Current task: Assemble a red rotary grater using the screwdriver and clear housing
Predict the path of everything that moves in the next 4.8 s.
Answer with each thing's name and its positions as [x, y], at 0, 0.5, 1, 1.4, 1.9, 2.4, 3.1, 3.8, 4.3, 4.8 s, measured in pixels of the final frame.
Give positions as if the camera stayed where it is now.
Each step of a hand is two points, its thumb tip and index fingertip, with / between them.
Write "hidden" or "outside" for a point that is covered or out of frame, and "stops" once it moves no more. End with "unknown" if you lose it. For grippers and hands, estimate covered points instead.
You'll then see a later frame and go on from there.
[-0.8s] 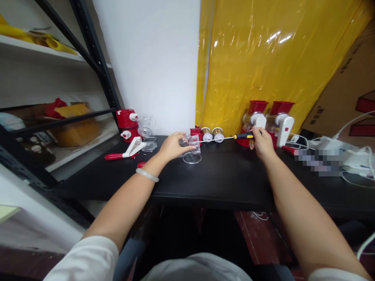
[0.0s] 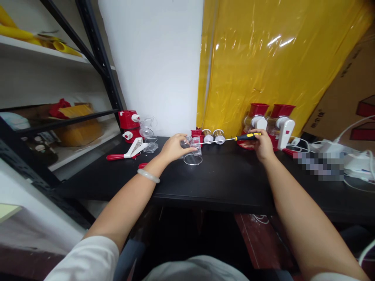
right hand: [253, 134]/[252, 131] [251, 130]/[252, 134] [254, 130]/[252, 133] [253, 132]/[252, 132] [255, 128]/[255, 135] [257, 129]/[251, 134] stops

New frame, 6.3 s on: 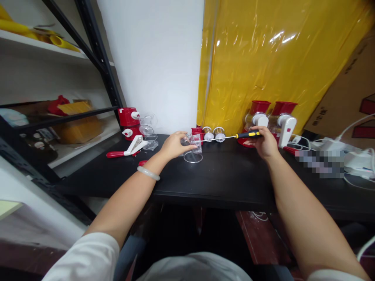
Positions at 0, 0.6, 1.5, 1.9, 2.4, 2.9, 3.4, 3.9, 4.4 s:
right hand: [258, 129]/[253, 129] [257, 126]/[253, 135] [258, 126]/[253, 134] [259, 126]/[257, 139] [259, 128]/[254, 130] [259, 126]/[254, 136] [258, 126]/[258, 137] [260, 129]/[254, 132] [260, 126]/[258, 140]

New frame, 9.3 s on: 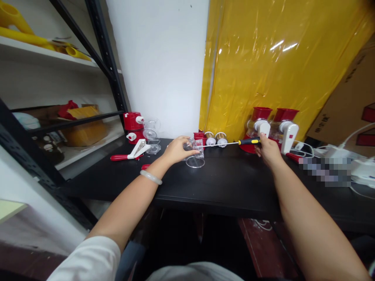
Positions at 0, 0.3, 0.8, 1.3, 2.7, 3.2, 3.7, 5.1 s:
right hand: [261, 133]/[261, 147] [260, 133]/[261, 148] [261, 133]/[250, 138] [259, 133]/[254, 143] [257, 134]/[258, 147] [257, 135]/[259, 145] [261, 136]/[252, 137] [258, 135]/[257, 138]

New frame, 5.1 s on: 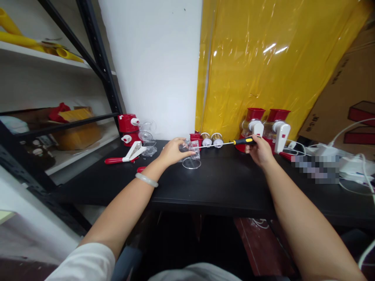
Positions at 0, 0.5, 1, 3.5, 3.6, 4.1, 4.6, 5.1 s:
black and yellow screwdriver: [231, 143] [239, 144] [236, 148] [233, 152] [232, 151] [229, 151] [222, 155] [218, 156]
clear plastic grater housing: [191, 154] [190, 151] hidden hidden [179, 136] stops
right hand: [252, 135]/[251, 138] [262, 131]/[260, 139] [251, 135]/[252, 141] [240, 141]/[241, 145] [239, 142]/[240, 146] [231, 150]/[234, 147] [229, 160]/[226, 153] [228, 163]/[225, 158]

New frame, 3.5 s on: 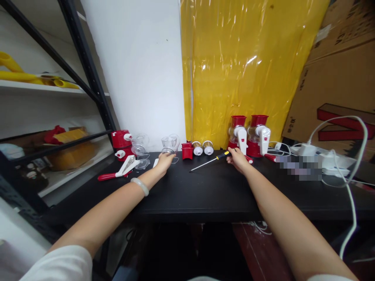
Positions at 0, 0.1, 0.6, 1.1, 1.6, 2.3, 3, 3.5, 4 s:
black and yellow screwdriver: [215, 159] [214, 159] [211, 159] [206, 163] [204, 164] [201, 164] [204, 164] [208, 162] [204, 162]
red grater base with white knob: [122, 139] [122, 139] [122, 139] [122, 141] [120, 138] [123, 139] [148, 113] [191, 162] [191, 168]
right hand: [227, 147]/[229, 151] [227, 148]/[228, 152] [220, 157]/[222, 153] [219, 167]/[216, 160] [219, 170]/[216, 165] [220, 169]/[217, 165] [220, 167]/[218, 164] [222, 163]/[221, 160] [209, 156]/[207, 154]

